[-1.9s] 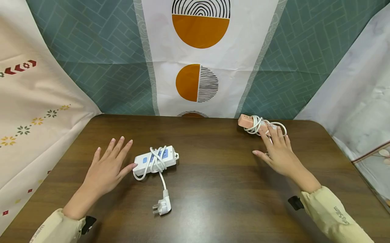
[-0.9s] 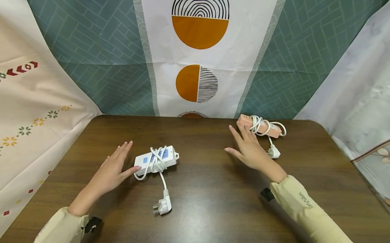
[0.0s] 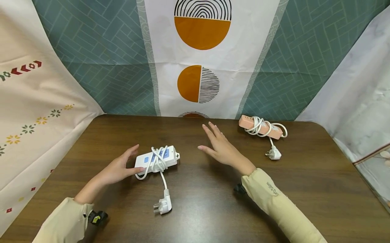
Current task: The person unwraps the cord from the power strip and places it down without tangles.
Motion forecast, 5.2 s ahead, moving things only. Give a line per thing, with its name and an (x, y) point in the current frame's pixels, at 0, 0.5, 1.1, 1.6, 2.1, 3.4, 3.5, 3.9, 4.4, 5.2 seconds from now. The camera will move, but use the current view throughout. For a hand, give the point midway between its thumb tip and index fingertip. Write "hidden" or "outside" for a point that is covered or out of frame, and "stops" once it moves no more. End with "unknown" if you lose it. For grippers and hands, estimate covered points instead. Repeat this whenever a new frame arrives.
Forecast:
left hand: (139, 157) (141, 159) (143, 164) (144, 164) (143, 161) (142, 156) (141, 156) (141, 158) stops
right hand: (199, 136) (182, 140) (170, 149) (171, 154) (173, 153) (160, 169) (160, 170) (171, 163) (179, 155) (192, 154)

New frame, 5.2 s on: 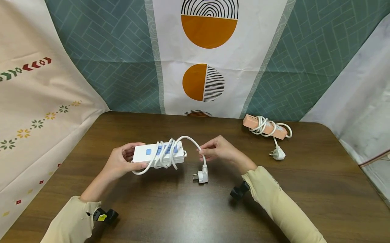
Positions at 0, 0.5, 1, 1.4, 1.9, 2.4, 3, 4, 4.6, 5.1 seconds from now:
white power strip with blue sockets and cord: (159, 154) (157, 151) (155, 152) (155, 152) (156, 154) (158, 156) (157, 162) (150, 156) stops
left hand: (143, 156) (141, 154) (139, 154) (140, 155) (140, 156) (141, 158) (142, 162) (135, 159) stops
right hand: (197, 152) (208, 156) (219, 155) (229, 153) (238, 152) (247, 149) (249, 139) (275, 140) (290, 153) (294, 154)

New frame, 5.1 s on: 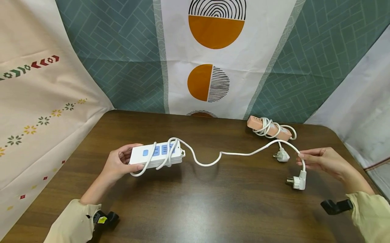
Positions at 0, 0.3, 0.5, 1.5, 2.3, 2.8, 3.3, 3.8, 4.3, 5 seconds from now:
right hand: (299, 156) (292, 153) (287, 143) (252, 131) (218, 131) (201, 134) (184, 139) (181, 141) (182, 139) (187, 137)

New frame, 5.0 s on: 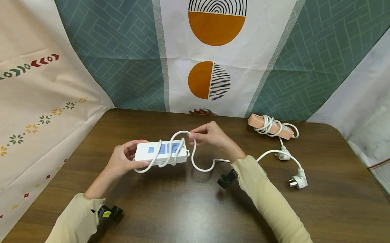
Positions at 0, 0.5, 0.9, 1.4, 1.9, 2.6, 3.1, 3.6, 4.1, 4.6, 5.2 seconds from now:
white power strip with blue sockets and cord: (161, 152) (161, 149) (160, 146) (159, 144) (159, 146) (159, 149) (158, 150) (159, 150) (160, 151) stops
right hand: (187, 136) (194, 140) (200, 146) (206, 148) (216, 145) (232, 132) (247, 132) (259, 135) (271, 141) (281, 144) (279, 145)

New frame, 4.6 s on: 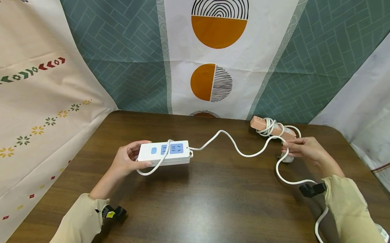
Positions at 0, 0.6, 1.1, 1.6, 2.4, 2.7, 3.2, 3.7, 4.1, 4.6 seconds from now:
right hand: (283, 145) (281, 146) (258, 135) (237, 137) (205, 141) (197, 141) (194, 136) (197, 131) (204, 130) (214, 138)

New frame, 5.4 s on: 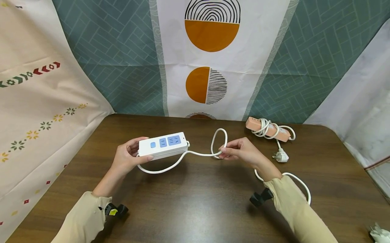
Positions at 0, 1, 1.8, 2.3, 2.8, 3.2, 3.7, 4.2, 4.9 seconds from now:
white power strip with blue sockets and cord: (163, 146) (171, 152) (172, 172) (171, 184) (171, 186) (171, 186) (172, 183) (174, 181) (175, 180)
left hand: (148, 148) (156, 155) (158, 172) (156, 182) (157, 184) (156, 186) (159, 182) (168, 172) (193, 153)
right hand: (219, 151) (235, 154) (225, 144) (215, 132) (209, 123) (206, 125) (213, 134) (237, 133) (269, 134)

